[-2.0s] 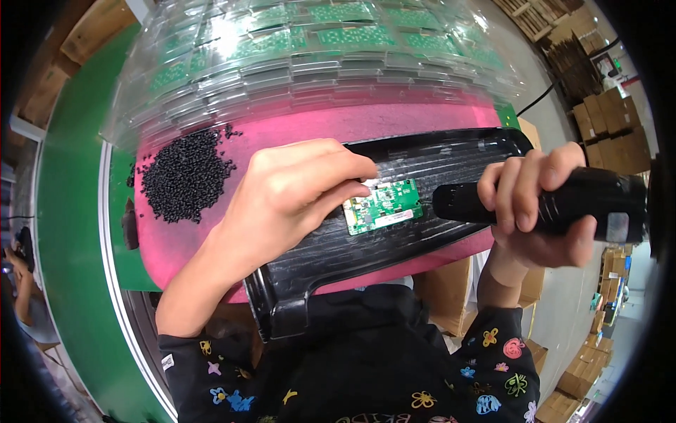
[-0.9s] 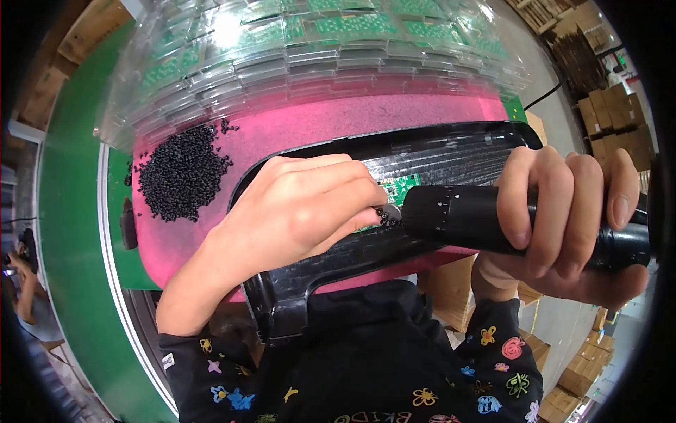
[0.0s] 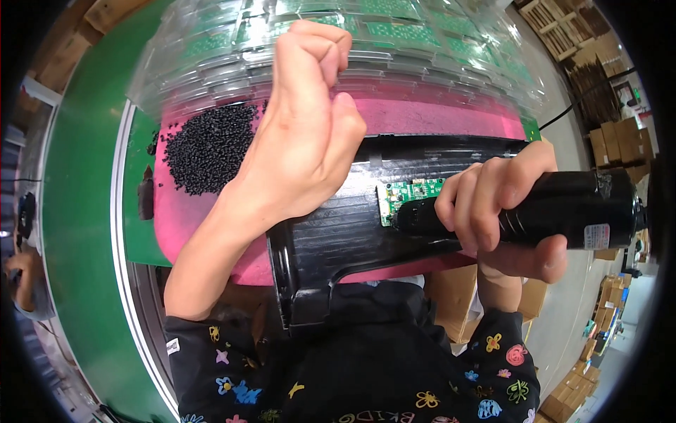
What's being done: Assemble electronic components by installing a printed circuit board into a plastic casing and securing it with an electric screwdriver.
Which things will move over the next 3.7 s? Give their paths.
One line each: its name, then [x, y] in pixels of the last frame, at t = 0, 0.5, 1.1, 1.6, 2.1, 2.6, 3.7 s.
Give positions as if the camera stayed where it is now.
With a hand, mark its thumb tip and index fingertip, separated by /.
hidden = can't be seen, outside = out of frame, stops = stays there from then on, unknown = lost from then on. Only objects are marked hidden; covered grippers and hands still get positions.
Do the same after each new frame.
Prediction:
black electric screwdriver: [518, 211] [517, 216] [493, 109] stops
black plastic casing: [407, 209] [413, 205] [425, 204] [49, 114] hidden hidden hidden
green circuit board: [412, 197] [412, 197] [418, 207] [46, 135] hidden hidden hidden
white foam wrapping sheets: hidden hidden [523, 283] [507, 274] [481, 266] [499, 259] hidden
left hand: [352, 107]/[342, 68] [367, 138]/[370, 122] [352, 172]/[353, 153] [47, 237]/[46, 226] [48, 105]/[41, 94] [47, 98]/[38, 81] [433, 357]/[438, 354]
right hand: [569, 265]/[516, 184] [546, 297]/[483, 191] [610, 246]/[615, 226] [487, 261]/[503, 263] [441, 272]/[455, 269] [502, 276]/[504, 277] unknown

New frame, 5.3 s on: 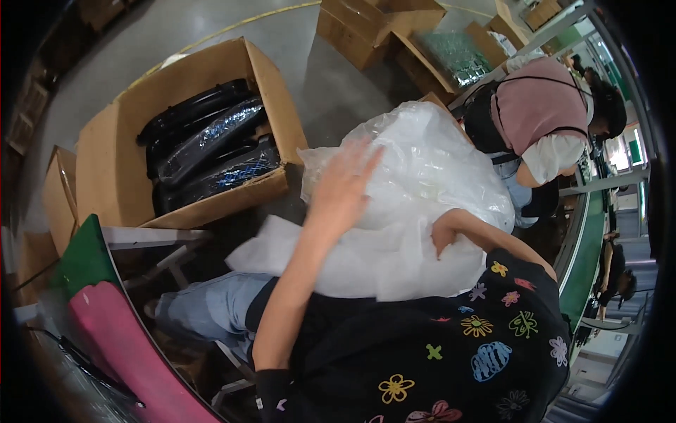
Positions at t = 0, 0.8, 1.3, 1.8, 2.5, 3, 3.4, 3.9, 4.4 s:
white foam wrapping sheets: [359, 259] [391, 225] [351, 223] hidden hidden hidden hidden hidden hidden
black plastic casing: [220, 180] [220, 180] [220, 180] [220, 180] [222, 173] [79, 230] [169, 392] [180, 388] [180, 376]
left hand: [366, 190]/[380, 154] [335, 205]/[323, 166] [233, 298]/[206, 287] [251, 326]/[208, 297] outside outside outside outside outside
right hand: [455, 267]/[449, 260] [366, 209]/[363, 198] [356, 235]/[358, 212] [400, 202]/[397, 199] [217, 179]/[224, 166] [116, 196]/[107, 200] [147, 394]/[119, 385] outside unknown

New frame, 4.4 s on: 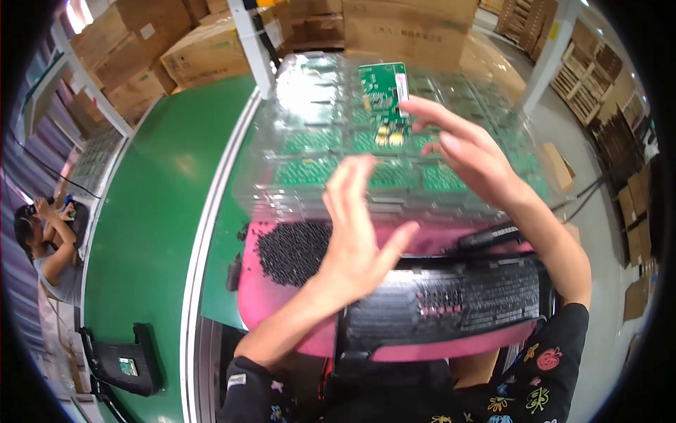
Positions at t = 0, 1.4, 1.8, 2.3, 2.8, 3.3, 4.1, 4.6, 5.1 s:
black electric screwdriver: [494, 236] [494, 236] [494, 236] [494, 236] [505, 209] [521, 265] [513, 321] [511, 320] [521, 312]
green circuit board: [384, 95] [436, 299] stops
left hand: [406, 222]/[367, 157] [399, 316]/[412, 283] [401, 316]/[412, 282] [406, 296]/[405, 270] [326, 245]/[332, 237] [422, 276]/[429, 267] [432, 298]/[443, 282] [430, 299]/[438, 284] [425, 290]/[437, 278]
right hand: [444, 139]/[405, 110] [461, 313]/[468, 281] [460, 311]/[467, 280] [475, 305]/[488, 256] [539, 204]/[555, 187] [582, 249]/[557, 222] [555, 379]/[567, 319] [553, 374]/[566, 317] [571, 359]/[570, 295]

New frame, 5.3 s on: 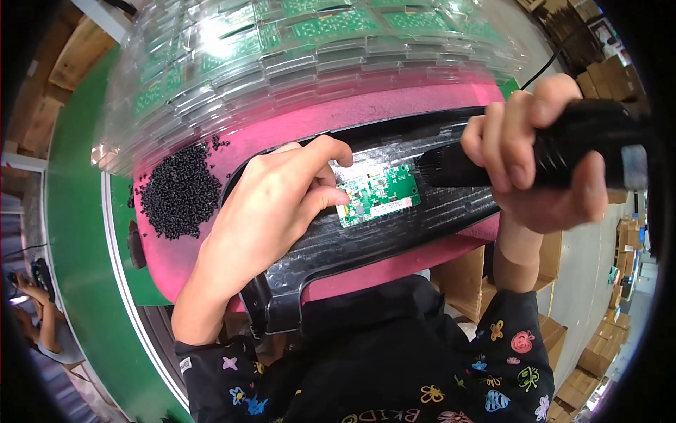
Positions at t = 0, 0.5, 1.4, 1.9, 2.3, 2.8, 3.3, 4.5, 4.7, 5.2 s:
black electric screwdriver: [533, 153] [528, 127] [521, 185] [509, 149] [488, 115] [478, 79] [524, 173] [547, 188] [542, 182] [538, 177]
left hand: [342, 195]/[342, 165] [330, 211]/[351, 191] [371, 225]/[373, 182] [340, 190]/[344, 174] [324, 151]/[307, 154] [312, 170]/[312, 160] [350, 191]/[364, 181] [350, 185]/[349, 194] [349, 177]/[315, 194] [347, 191]/[338, 182]
right hand: [606, 178]/[542, 98] [564, 130]/[499, 90] [637, 220]/[611, 139] [648, 178]/[567, 70] [514, 116]/[419, 75] [370, 139]/[333, 95] [635, 282]/[619, 163] [604, 262]/[569, 163] [587, 220]/[533, 141] [581, 206]/[524, 134]

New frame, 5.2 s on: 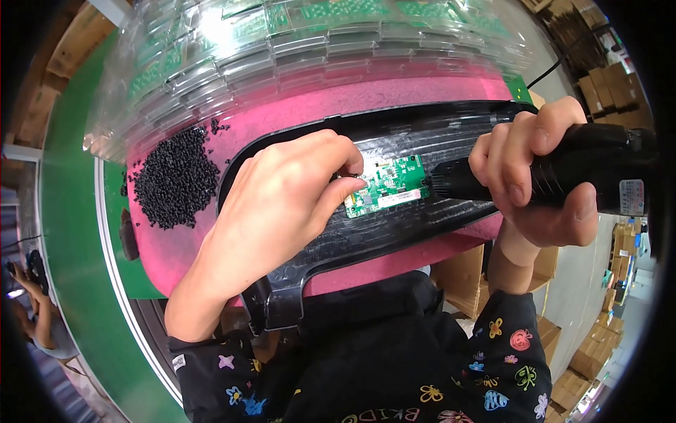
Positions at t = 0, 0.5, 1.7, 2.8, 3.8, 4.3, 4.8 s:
black electric screwdriver: [539, 174] [540, 187] [494, 190] hidden [463, 74] stops
black plastic casing: [386, 194] [386, 194] [386, 194] [431, 147] [71, 278] stops
green circuit board: [384, 185] [386, 182] [386, 182] [357, 226] [127, 397] hidden hidden
black plastic casing: hidden hidden hidden hidden [464, 221] [483, 235] [568, 197]
left hand: [352, 180]/[343, 170] [362, 195]/[358, 182] [281, 108]/[282, 74] [154, 258]/[139, 214] [62, 292]/[52, 266] [126, 139]/[127, 122] [329, 115]/[342, 112]
right hand: [596, 200]/[539, 126] [622, 244]/[573, 138] [498, 336]/[428, 175] [478, 393]/[486, 402] [447, 236]/[456, 232] [465, 228]/[470, 226] [562, 257]/[568, 254]

